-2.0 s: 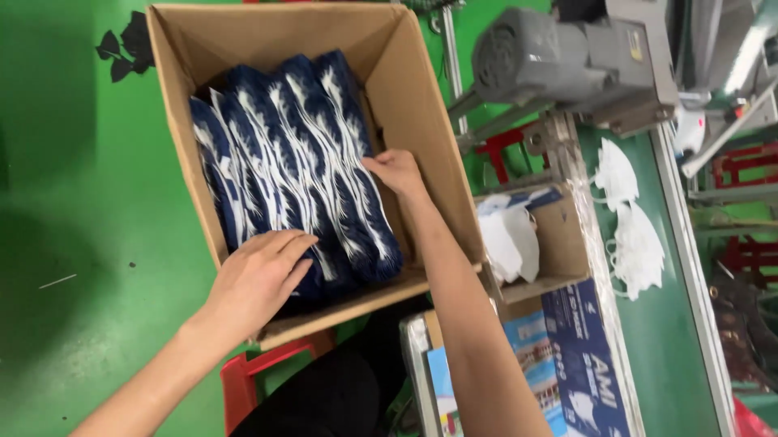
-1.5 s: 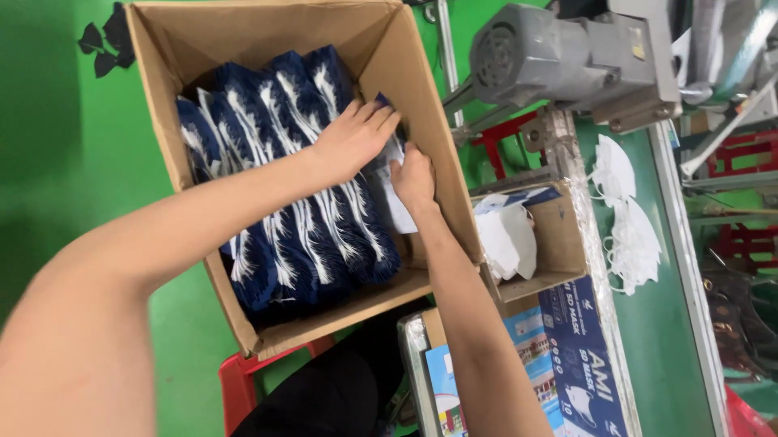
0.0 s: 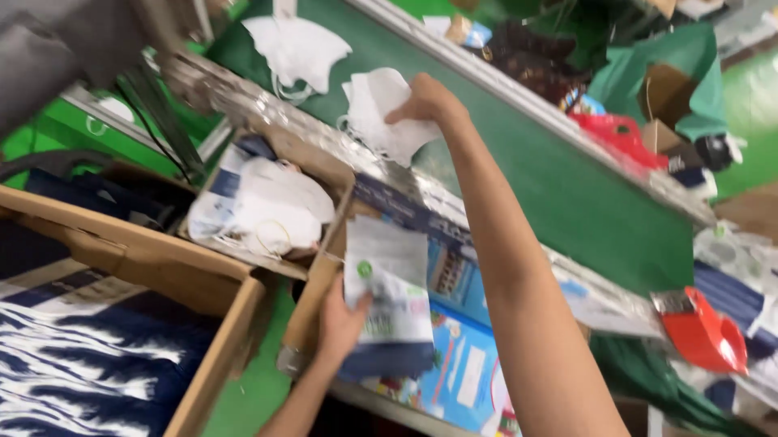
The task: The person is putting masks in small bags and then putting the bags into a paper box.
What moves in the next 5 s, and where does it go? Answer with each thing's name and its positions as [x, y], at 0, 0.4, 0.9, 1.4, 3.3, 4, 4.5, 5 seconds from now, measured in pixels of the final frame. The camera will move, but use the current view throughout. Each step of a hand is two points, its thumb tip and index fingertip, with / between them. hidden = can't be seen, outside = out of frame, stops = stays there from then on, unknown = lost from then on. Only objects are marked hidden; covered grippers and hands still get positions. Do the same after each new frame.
stack of white masks: [387, 115] [482, 269] [495, 373] [497, 378] [359, 344] [414, 331] [443, 326] [490, 342]
left hand: [368, 294]/[355, 274] [472, 362]/[471, 294] [487, 400]/[506, 337] [479, 397]/[503, 336] [312, 311]/[322, 301] [401, 351]/[408, 324] [389, 318]/[387, 299] [442, 346]/[418, 310]
right hand: [391, 124]/[410, 96] [483, 297]/[514, 255] [489, 382]/[515, 339] [483, 395]/[532, 348] [369, 343]/[365, 322] unknown

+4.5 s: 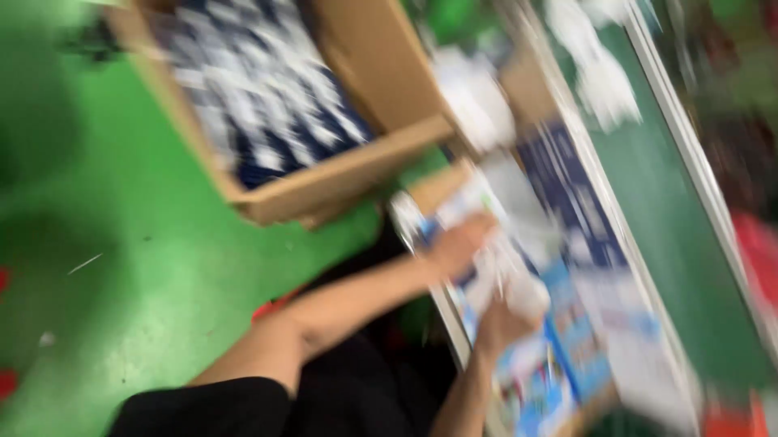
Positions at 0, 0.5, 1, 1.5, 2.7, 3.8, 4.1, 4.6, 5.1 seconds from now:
stack of white masks: [513, 285] [548, 326] [559, 324] [578, 368] hidden hidden hidden hidden hidden
white and navy mask bag: hidden [545, 254] [541, 295] [546, 336] [539, 368] [566, 352] stops
stack of white masks: [608, 90] [608, 90] [608, 90] [608, 90] [608, 90] [608, 90] [609, 89] [570, 303] [533, 327]
left hand: [482, 241]/[493, 226] [523, 281]/[524, 242] [528, 331]/[527, 325] [529, 432]/[535, 426] [572, 362]/[582, 338] [467, 298]/[506, 278] [504, 272]/[528, 249] [547, 289]/[575, 279] [516, 316]/[566, 284]
right hand: [509, 284]/[512, 294] [554, 314]/[566, 311] [548, 341]/[555, 338] [574, 387]/[583, 380] [602, 403]/[613, 407] [668, 104]/[680, 101] [601, 98]/[640, 94] [583, 332]/[662, 325] [507, 334]/[540, 315]

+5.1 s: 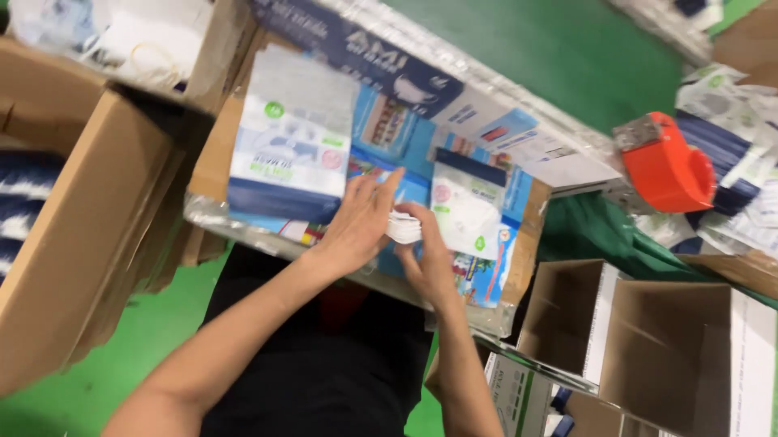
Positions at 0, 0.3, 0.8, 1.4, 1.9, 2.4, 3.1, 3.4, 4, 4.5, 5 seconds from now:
stack of white masks: [404, 226] [379, 239] [356, 186] [373, 194] [458, 214] [424, 203] hidden hidden hidden hidden hidden
white and navy mask bag: hidden hidden hidden [350, 149] [408, 156] [378, 162] [403, 285] [390, 266] [460, 196] stops
left hand: [387, 227]/[392, 166] [347, 238]/[358, 221] [320, 201]/[326, 196] [365, 197]/[363, 175] [385, 211]/[365, 187] [399, 226]/[398, 203] [461, 301]/[460, 292] [378, 232]/[382, 227] [356, 166]/[327, 109] [261, 165]/[215, 121] [253, 136]/[231, 86]
right hand: [398, 244]/[405, 206] [387, 242]/[387, 227] [353, 194]/[363, 176] [376, 202]/[389, 192] [441, 215]/[456, 202] [407, 237]/[407, 225] [422, 293]/[425, 278] [483, 276]/[508, 247] [488, 197]/[543, 175] [315, 103]/[309, 90] outside

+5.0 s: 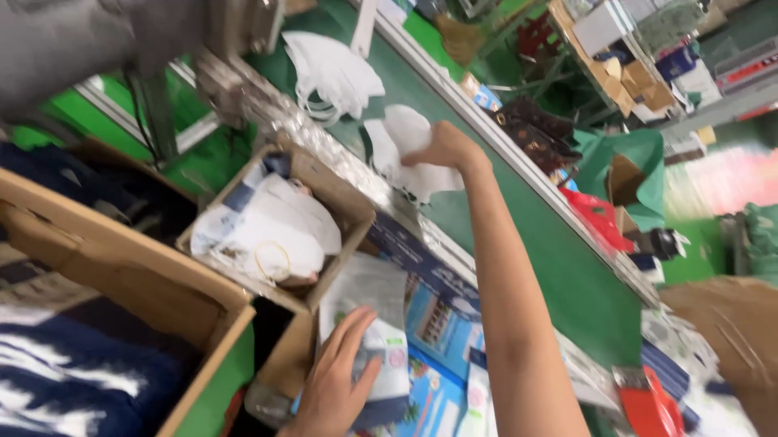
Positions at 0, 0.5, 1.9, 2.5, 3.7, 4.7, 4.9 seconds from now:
stack of white masks: [411, 152] [489, 411] [431, 417] [464, 427] outside hidden hidden
white and navy mask bag: hidden hidden hidden [425, 355] outside [484, 425] [491, 408]
left hand: [376, 363]/[367, 314] [456, 400]/[476, 371] [401, 434]/[409, 421] [425, 434]/[409, 402] outside/[505, 430] [465, 419]/[455, 382] [309, 314]/[306, 278]
right hand: [407, 165]/[432, 135] outside/[525, 377] [427, 418]/[434, 393] [465, 421]/[464, 399] outside [520, 392]/[547, 368] [397, 280]/[391, 262]

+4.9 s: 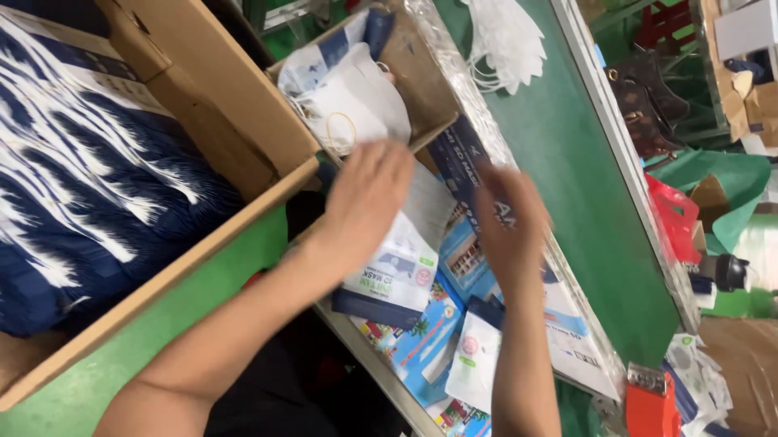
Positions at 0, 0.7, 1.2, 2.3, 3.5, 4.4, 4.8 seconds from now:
stack of white masks: [359, 107] [349, 86] [395, 69] [483, 299] [448, 297] [463, 348] [454, 358]
left hand: [388, 185]/[399, 150] [358, 146]/[355, 141] [374, 48]/outside [479, 314]/[487, 290] [441, 297]/[443, 285] [434, 359]/[491, 312] [441, 357]/[463, 340]
right hand: [481, 189]/[487, 167] [361, 111]/[394, 88] [409, 111]/[418, 86] [547, 342]/[557, 312] [652, 381]/[650, 369] [438, 362]/[498, 332] [450, 370]/[495, 339]

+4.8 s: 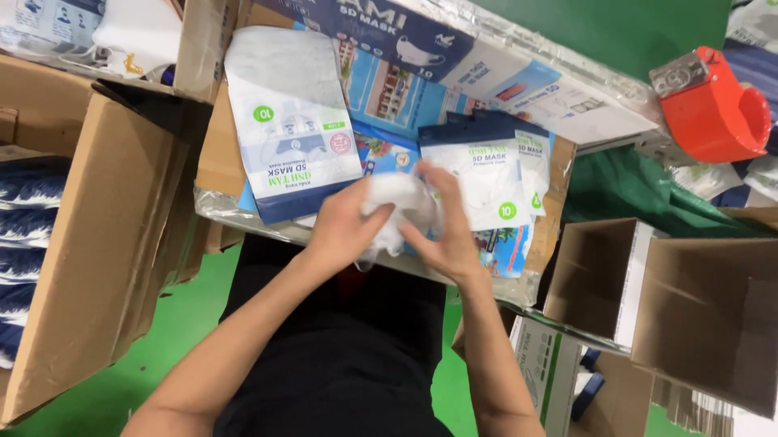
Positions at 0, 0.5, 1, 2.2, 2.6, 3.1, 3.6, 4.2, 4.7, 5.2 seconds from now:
stack of white masks: [395, 209] [391, 209] [398, 214] [358, 180] [427, 193] hidden hidden hidden hidden hidden
white and navy mask bag: hidden hidden hidden [261, 146] [384, 193] [397, 225] [452, 206] [476, 209] stops
stack of white masks: hidden hidden hidden hidden hidden hidden hidden outside [410, 47] [393, 206]
left hand: [392, 215]/[396, 186] [379, 220]/[382, 191] [314, 206]/[321, 190] [328, 178]/[312, 154] [377, 205]/[393, 174] [372, 194]/[375, 185] [434, 198]/[413, 161] [351, 229]/[350, 176] [404, 207]/[358, 114] [382, 219]/[368, 150]
right hand: [401, 221]/[413, 165] [395, 220]/[397, 192] [402, 219]/[408, 196] [365, 205]/[361, 189] [438, 223]/[437, 208] [467, 208]/[478, 180] [487, 181]/[518, 143] outside [419, 77]/[441, 27] [392, 215]/[413, 165]

